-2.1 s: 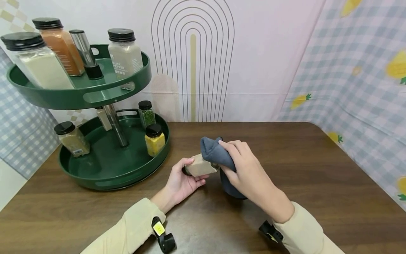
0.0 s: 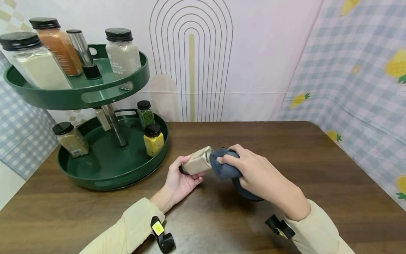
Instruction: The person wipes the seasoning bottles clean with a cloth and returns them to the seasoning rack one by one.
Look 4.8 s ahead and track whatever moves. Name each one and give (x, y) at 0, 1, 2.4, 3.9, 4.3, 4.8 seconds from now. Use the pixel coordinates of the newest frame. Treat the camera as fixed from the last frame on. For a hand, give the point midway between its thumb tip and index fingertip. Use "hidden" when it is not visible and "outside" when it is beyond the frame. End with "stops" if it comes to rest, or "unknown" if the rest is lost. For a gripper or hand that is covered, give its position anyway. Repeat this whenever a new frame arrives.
dark blue-gray cloth: (230, 169) (230, 167) (232, 168) (229, 169) (227, 170) (238, 171)

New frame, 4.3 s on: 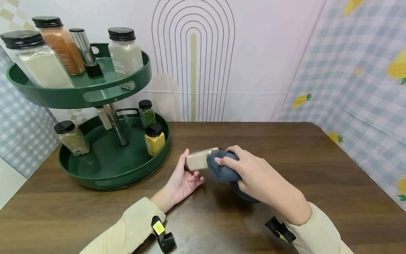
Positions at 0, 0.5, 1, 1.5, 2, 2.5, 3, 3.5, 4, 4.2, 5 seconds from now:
dark blue-gray cloth: (228, 171) (240, 172) (233, 173) (237, 184) (228, 172) (240, 178) (234, 172) (240, 176) (241, 166) (237, 168) (245, 164)
left hand: (195, 156) (195, 156) (197, 157) (196, 156) (195, 157) (195, 156) (198, 160) (199, 159) stops
right hand: (229, 166) (239, 166) (234, 165) (239, 175) (231, 166) (241, 171) (237, 157) (241, 165) (244, 153) (240, 155) (249, 160)

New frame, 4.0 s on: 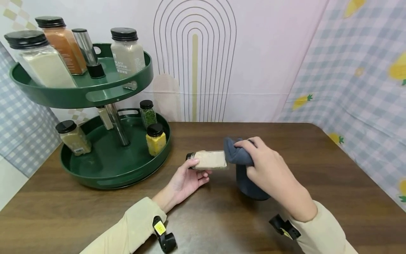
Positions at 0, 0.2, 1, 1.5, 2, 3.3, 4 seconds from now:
small glass bottle of beige seasoning with black cap: (207, 160) (208, 160) (208, 157) (205, 164) (190, 150) (132, 145) (142, 150)
dark blue-gray cloth: (243, 167) (239, 169) (247, 164) (249, 176) (261, 183) stops
left hand: (204, 158) (205, 158) (203, 158) (204, 154) (195, 139) (139, 132) (149, 145)
right hand: (245, 153) (241, 156) (251, 160) (237, 173) (213, 172) (155, 167) (157, 167)

